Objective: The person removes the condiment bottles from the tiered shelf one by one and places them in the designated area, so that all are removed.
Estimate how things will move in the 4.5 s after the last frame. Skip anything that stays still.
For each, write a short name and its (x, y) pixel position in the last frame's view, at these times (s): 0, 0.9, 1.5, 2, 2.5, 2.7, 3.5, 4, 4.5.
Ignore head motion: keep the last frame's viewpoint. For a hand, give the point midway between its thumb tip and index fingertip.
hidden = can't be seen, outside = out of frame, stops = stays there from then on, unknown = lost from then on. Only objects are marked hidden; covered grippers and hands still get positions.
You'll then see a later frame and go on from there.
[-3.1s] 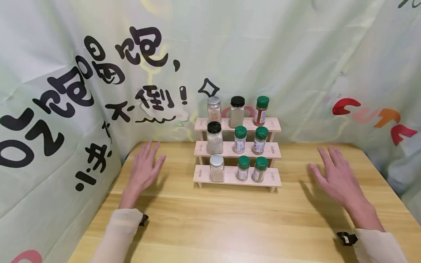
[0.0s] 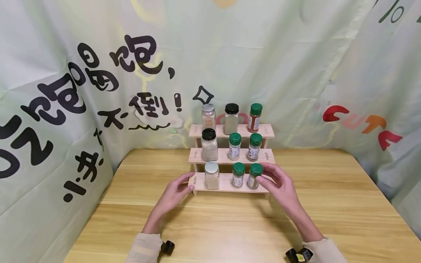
small green-capped bottle of dark spice: (254, 176) (257, 171) (278, 164) (293, 161) (292, 163) (291, 164) (288, 163) (284, 154) (282, 152)
right hand: (263, 172) (264, 164) (288, 158) (302, 154) (302, 157) (301, 158) (297, 157) (292, 147) (290, 146)

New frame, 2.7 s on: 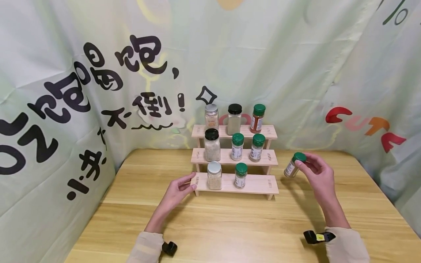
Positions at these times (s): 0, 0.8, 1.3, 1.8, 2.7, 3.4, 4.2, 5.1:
small green-capped bottle of dark spice: (294, 165) (290, 164) (286, 155) (284, 152) stops
right hand: (304, 159) (300, 158) (295, 149) (293, 147) (302, 144) (308, 150) (289, 156) (257, 166)

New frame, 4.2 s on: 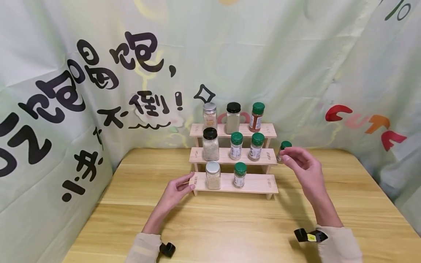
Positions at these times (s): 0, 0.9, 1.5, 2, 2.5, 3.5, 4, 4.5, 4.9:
green-capped bottle of pale spice with white label: (239, 175) (239, 175) (239, 175) (240, 175) (241, 175) (268, 163) (285, 160) (297, 159) (302, 158)
right hand: (288, 155) (256, 165) (248, 168) (246, 169) (248, 168) (278, 155) (295, 152) (308, 151) (313, 150)

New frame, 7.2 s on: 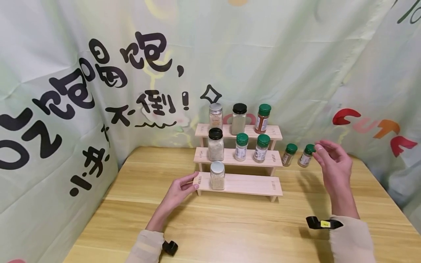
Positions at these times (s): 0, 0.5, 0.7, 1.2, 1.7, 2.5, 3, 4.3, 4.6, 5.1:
square glass jar of beige powder with silver lid: (217, 176) (217, 176) (217, 176) (217, 176) (217, 176) (217, 176) (217, 176) (224, 175) (236, 171) (262, 162)
right hand: (324, 144) (310, 149) (304, 150) (287, 153) (260, 161) (225, 168) (222, 169) (228, 169) (242, 163) (270, 153)

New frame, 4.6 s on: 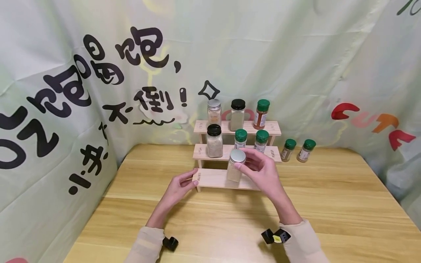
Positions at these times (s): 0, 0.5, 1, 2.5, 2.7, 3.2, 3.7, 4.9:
square glass jar of beige powder with silver lid: (236, 167) (261, 158) (285, 155) (323, 159) (328, 157) (327, 151) stops
right hand: (241, 159) (268, 149) (293, 146) (333, 151) (337, 149) (336, 146) (337, 144) (330, 142)

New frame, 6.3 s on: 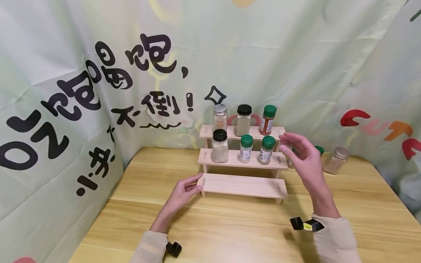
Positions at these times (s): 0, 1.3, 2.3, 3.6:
green-capped bottle of brown spice with white label: (266, 150) (269, 153) (296, 155) (302, 164)
right hand: (287, 141) (278, 146) (307, 149) (311, 158)

